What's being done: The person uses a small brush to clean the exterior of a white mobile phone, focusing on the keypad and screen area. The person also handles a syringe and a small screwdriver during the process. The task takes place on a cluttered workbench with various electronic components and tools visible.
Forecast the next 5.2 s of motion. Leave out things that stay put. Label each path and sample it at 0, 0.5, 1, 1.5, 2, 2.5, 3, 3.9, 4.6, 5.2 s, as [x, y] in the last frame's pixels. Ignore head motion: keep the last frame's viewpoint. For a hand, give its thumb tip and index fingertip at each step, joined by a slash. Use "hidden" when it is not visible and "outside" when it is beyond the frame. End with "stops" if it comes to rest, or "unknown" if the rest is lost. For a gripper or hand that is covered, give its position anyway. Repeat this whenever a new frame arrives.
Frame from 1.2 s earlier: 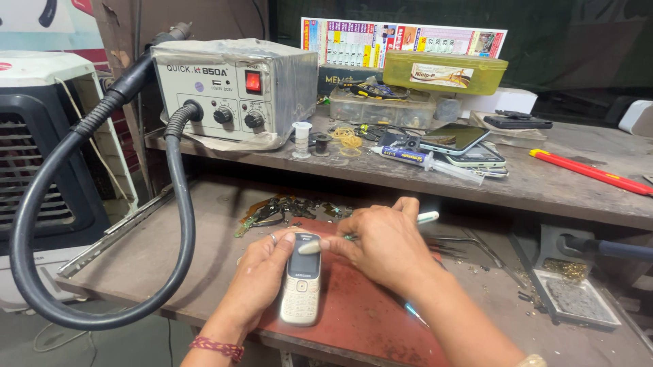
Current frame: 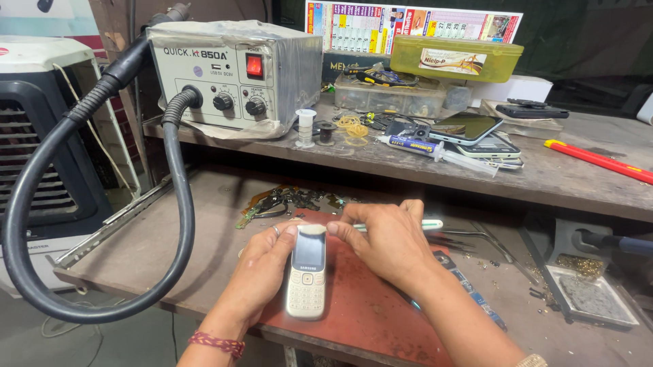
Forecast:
white Samsung keypad phone: [307, 273] [319, 271] [434, 278] [473, 287] [470, 278] [453, 277] [449, 279] [446, 274] [444, 273] [443, 281]
white and green toothbrush: [370, 227] [397, 232] [552, 264] [603, 293] [593, 285] [569, 272] [562, 280] [574, 278] [589, 276] [530, 280]
left hand: [293, 229]/[316, 233] [309, 222]/[331, 234] [433, 227]/[450, 245] [480, 238]/[492, 263] [486, 236]/[501, 255] [468, 237]/[486, 256] [463, 241]/[484, 257] [462, 240]/[479, 254] [464, 240]/[484, 254] [461, 241]/[479, 257]
right hand: [331, 229]/[345, 232] [354, 233]/[373, 245] [492, 246]/[500, 247] [539, 260]/[558, 282] [538, 260]/[550, 274] [518, 252]/[527, 257] [512, 264]/[521, 272] [522, 256]/[527, 260] [529, 251]/[539, 260] [480, 269]/[492, 273]

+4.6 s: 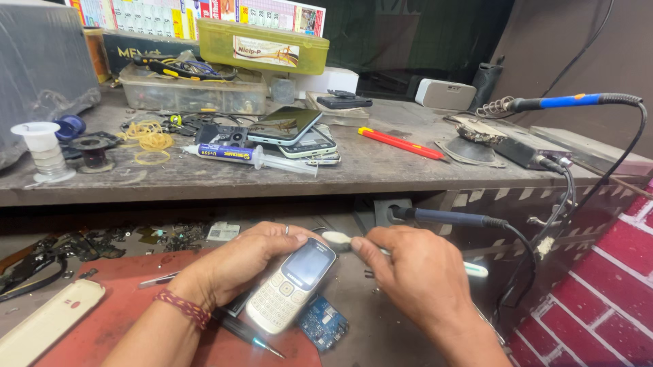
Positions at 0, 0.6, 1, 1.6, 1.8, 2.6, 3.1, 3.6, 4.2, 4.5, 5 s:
white Samsung keypad phone: [291, 284] [291, 292] [293, 293] [288, 297] [287, 289] [287, 289] [290, 294] [286, 296] [282, 290] [278, 286] [276, 279]
white and green toothbrush: [404, 255] [360, 274] [383, 259] [356, 281] [365, 284] [385, 261] [360, 281] [384, 260] [353, 276] [377, 272] [372, 278]
left hand: [305, 244]/[326, 252] [303, 245]/[323, 256] [304, 245]/[319, 257] [303, 246]/[322, 260] [302, 239]/[321, 253] [301, 241]/[322, 255] [298, 244]/[318, 257] [298, 244]/[318, 255] [294, 237]/[314, 252] [291, 239]/[312, 252] [289, 231]/[309, 245]
right hand: [358, 243]/[369, 248] [315, 277]/[329, 275] [339, 252]/[353, 253] [309, 286]/[323, 279] [319, 290]/[331, 283] [339, 256]/[353, 255] [312, 285]/[326, 276] [335, 256]/[351, 255] [306, 281]/[316, 272] [332, 271]/[341, 265] [327, 278]/[338, 274]

